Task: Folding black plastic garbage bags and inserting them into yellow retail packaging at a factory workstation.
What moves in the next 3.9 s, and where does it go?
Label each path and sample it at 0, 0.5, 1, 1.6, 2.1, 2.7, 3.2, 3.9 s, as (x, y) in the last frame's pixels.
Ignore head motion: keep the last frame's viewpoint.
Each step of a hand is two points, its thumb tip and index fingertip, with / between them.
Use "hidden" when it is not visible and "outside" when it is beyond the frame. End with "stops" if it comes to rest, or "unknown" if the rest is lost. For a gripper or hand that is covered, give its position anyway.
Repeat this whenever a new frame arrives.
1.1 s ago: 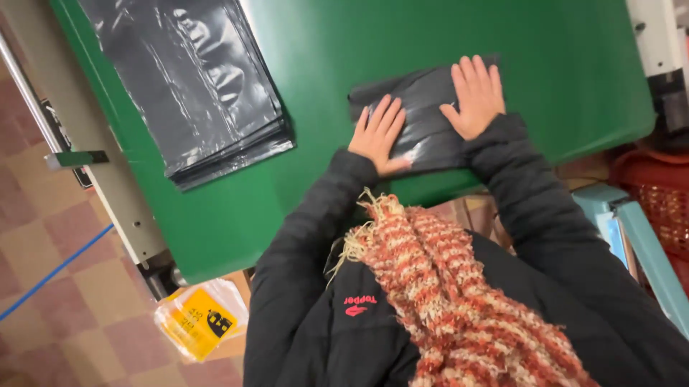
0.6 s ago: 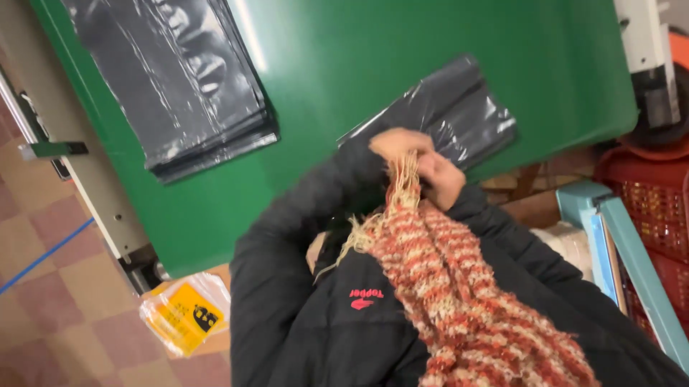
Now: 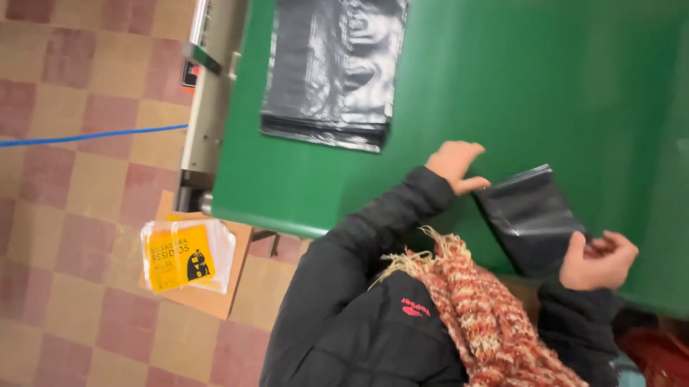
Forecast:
bundle of black garbage bags: (535, 220) (524, 210) stops
bundle of black garbage bags: (334, 54) (320, 27) (302, 75) (357, 84) (358, 80) (333, 113) (329, 118) (348, 138)
left hand: (483, 181)/(477, 147) (356, 154)/(352, 121) (332, 181)/(337, 171) (289, 90)/(313, 103) (298, 86)/(294, 90) (289, 87)/(287, 92) (341, 132)/(342, 100) (334, 186)/(340, 182)
right hand: (565, 229)/(591, 229) (394, 100)/(400, 100) (360, 173)/(343, 160) (416, 84)/(425, 86) (414, 40)/(437, 17) (360, 150)/(352, 127) (328, 110)/(338, 84) (337, 201)/(331, 176)

